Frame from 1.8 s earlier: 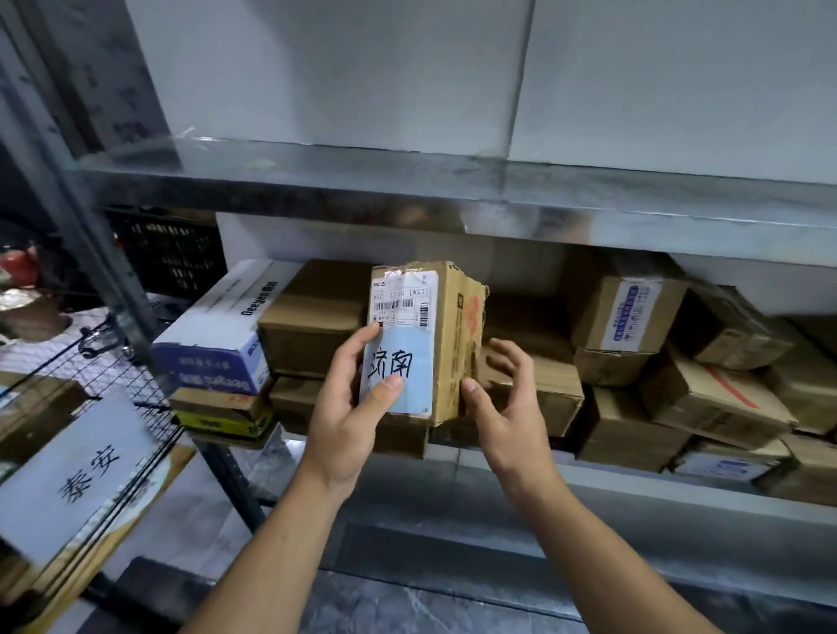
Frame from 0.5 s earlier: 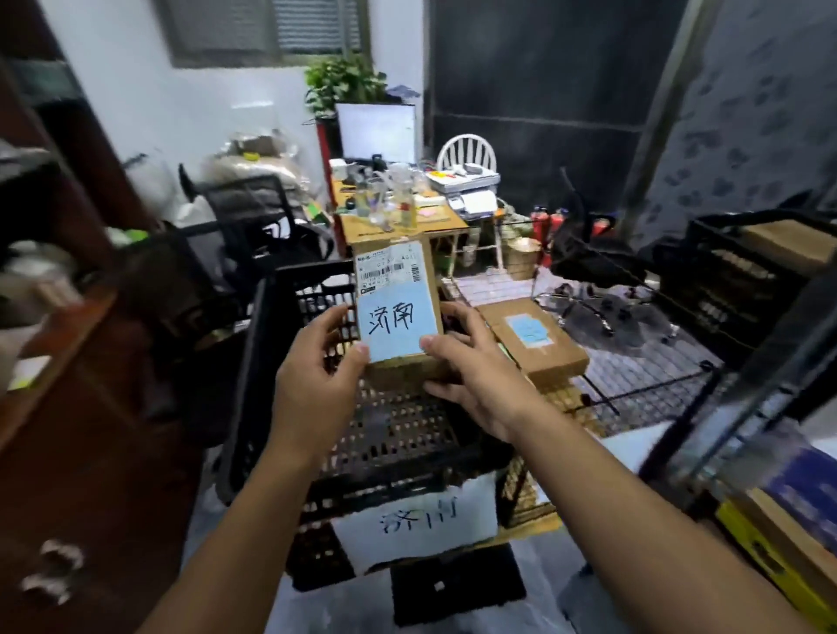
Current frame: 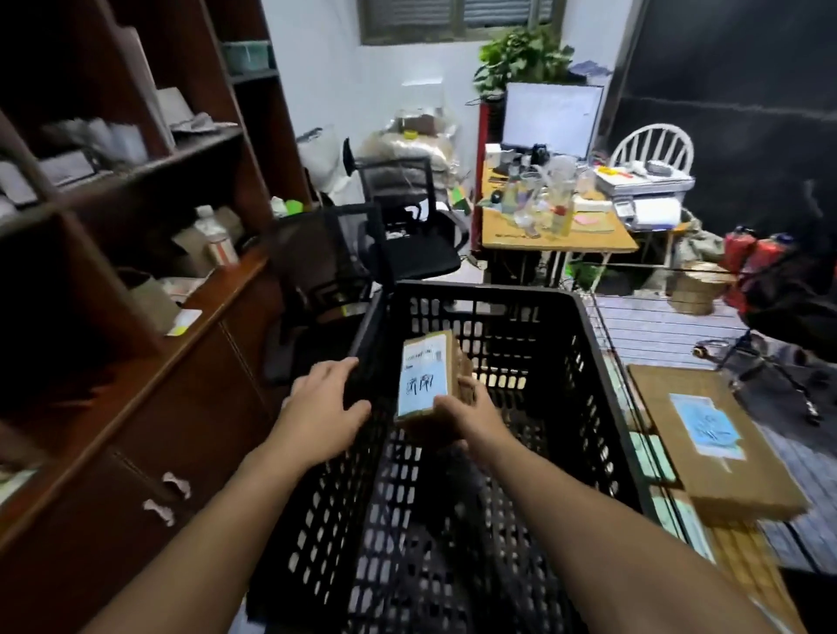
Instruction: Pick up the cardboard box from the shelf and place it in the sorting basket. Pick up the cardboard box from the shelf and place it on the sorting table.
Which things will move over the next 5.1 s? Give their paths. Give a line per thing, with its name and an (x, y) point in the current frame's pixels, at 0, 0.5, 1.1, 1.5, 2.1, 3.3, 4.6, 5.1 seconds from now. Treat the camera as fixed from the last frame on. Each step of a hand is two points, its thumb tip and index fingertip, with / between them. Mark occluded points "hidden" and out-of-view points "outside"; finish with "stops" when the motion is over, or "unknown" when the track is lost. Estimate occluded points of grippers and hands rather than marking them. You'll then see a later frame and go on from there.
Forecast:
small cardboard box with blue note: (430, 379) (407, 383) stops
left hand: (368, 400)/(353, 355) (377, 378)/(362, 333) (375, 378)/(362, 336) (388, 384)/(387, 336) (647, 584)/(694, 499) unknown
right hand: (429, 394)/(452, 377) (412, 402)/(429, 385) (411, 399)/(431, 385) (435, 391)/(461, 365) outside unknown

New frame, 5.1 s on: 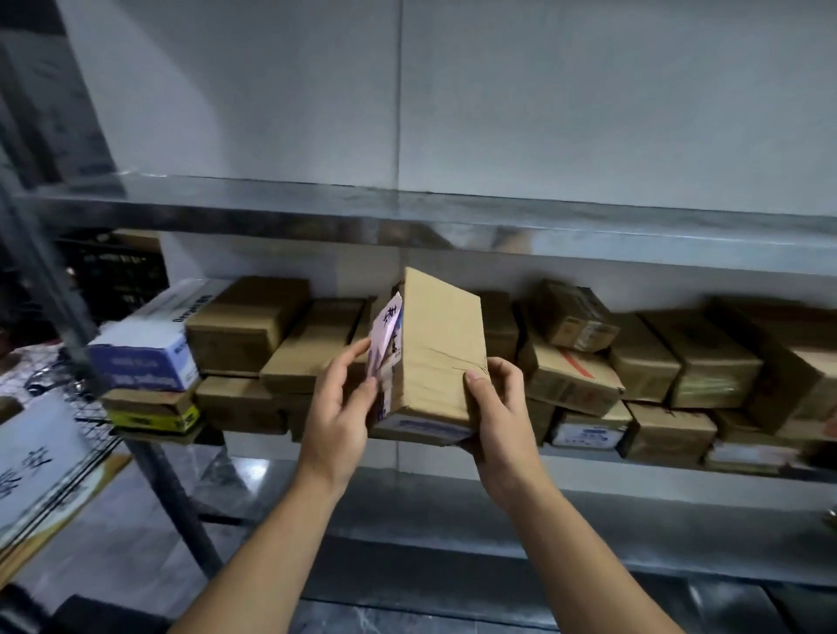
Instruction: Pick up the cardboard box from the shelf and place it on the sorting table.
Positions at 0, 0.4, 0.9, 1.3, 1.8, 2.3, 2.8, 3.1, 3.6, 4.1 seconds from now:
cardboard box with pink note and purple-printed tape: (426, 356) (166, 355) outside outside outside outside outside outside outside outside
left hand: (372, 373)/(371, 335) (151, 384)/(129, 342) outside outside outside outside outside outside outside outside
right hand: (467, 371)/(475, 358) (240, 368)/(229, 334) outside outside outside outside outside outside outside outside

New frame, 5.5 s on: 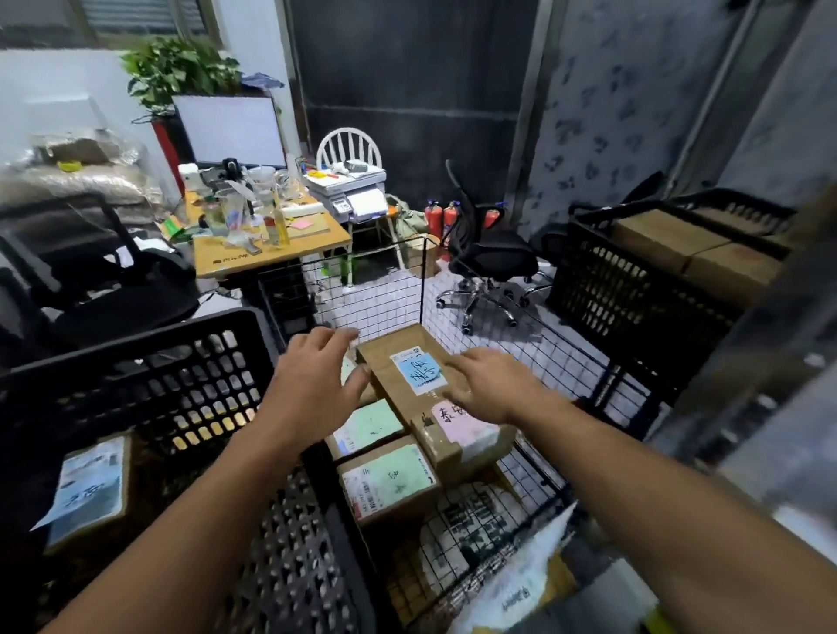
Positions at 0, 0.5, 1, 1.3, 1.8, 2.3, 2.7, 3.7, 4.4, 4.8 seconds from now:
left hand: (367, 363)/(355, 325) (507, 499)/(511, 422) unknown
right hand: (440, 387)/(443, 353) (638, 578)/(672, 518) unknown

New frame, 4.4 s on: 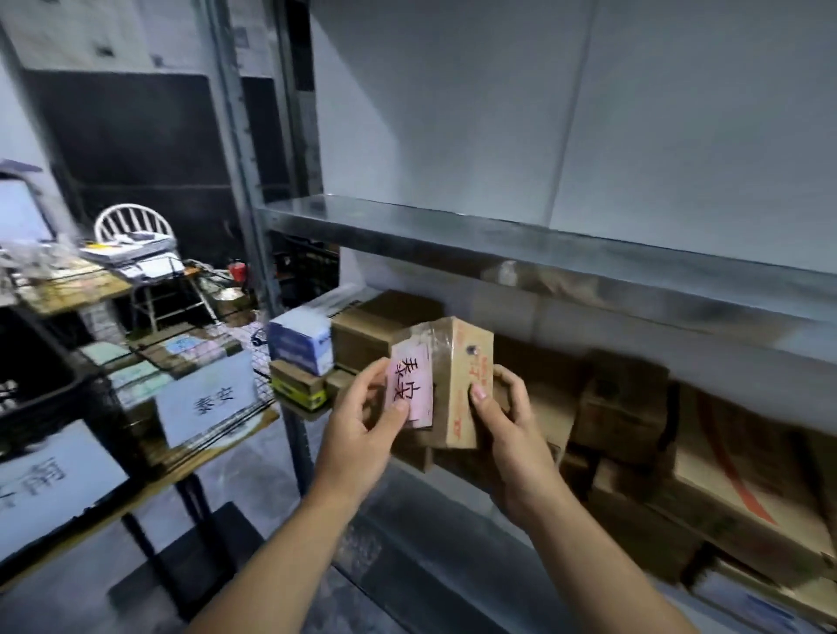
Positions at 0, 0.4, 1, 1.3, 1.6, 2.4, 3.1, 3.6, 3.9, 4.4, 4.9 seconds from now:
small taped cardboard box with pink note: (439, 383) (202, 380) (63, 326) (101, 289) (138, 322) (153, 393) (157, 424) (156, 417) stops
left hand: (403, 400)/(393, 360) (165, 401)/(131, 360) (28, 355)/outside (59, 307)/(45, 284) (55, 313)/(44, 301) (96, 330)/(91, 315) (94, 329)/(88, 327) (86, 320)/(79, 311) (107, 302)/(109, 284) (231, 330)/(251, 311) (433, 413)/(453, 373)
right hand: (469, 392)/(475, 370) (255, 373)/(252, 348) (78, 336)/(109, 300) (125, 296)/(134, 271) (146, 318)/(154, 301) (157, 377)/(143, 364) (167, 412)/(144, 411) (137, 350)/(135, 347) (155, 307)/(171, 297) (281, 359)/(310, 340) (503, 493)/(549, 463)

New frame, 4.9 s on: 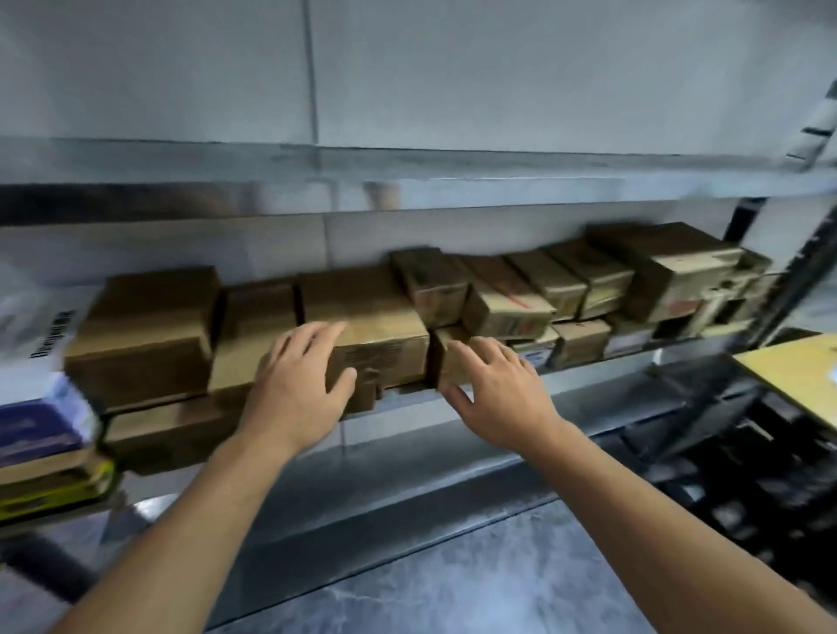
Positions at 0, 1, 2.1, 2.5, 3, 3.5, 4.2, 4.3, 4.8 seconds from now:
white and blue Deeyeo carton: (39, 376) (39, 376) outside outside outside outside outside outside outside
left hand: (349, 365)/(340, 319) outside outside outside outside outside outside outside outside
right hand: (443, 384)/(452, 343) (38, 389)/(53, 342) outside/(10, 429) outside/(7, 498) (83, 528)/(92, 470) outside outside outside outside

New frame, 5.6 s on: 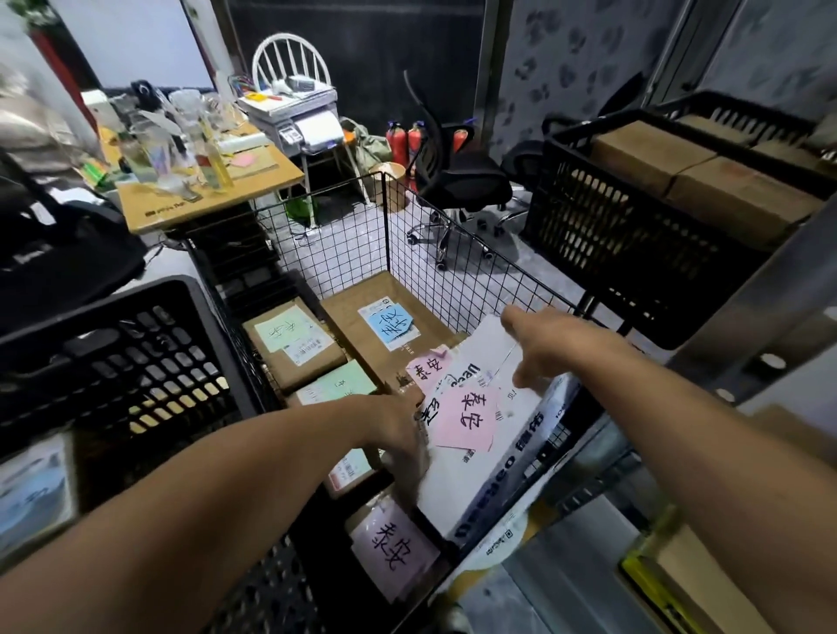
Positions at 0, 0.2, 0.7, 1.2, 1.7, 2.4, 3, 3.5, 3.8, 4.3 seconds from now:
white and blue Deeyeo carton: (487, 426) (483, 428) (484, 442) (471, 444) (469, 444) (468, 446) (470, 454) (467, 479) stops
left hand: (414, 468)/(416, 417) (402, 451)/(421, 407) (411, 462)/(430, 411) (365, 413)/(355, 366) (363, 408)/(347, 376) (360, 401)/(344, 379) (361, 398)/(350, 376) (362, 389)/(358, 344) (399, 405)/(412, 359) outside
right hand: (520, 382)/(504, 323) (521, 393)/(508, 335) (532, 403)/(508, 346) (496, 454)/(444, 377) (508, 460)/(440, 397) (512, 484)/(434, 409) (519, 431)/(444, 409) (445, 382)/(446, 338) (522, 483)/(552, 439) outside

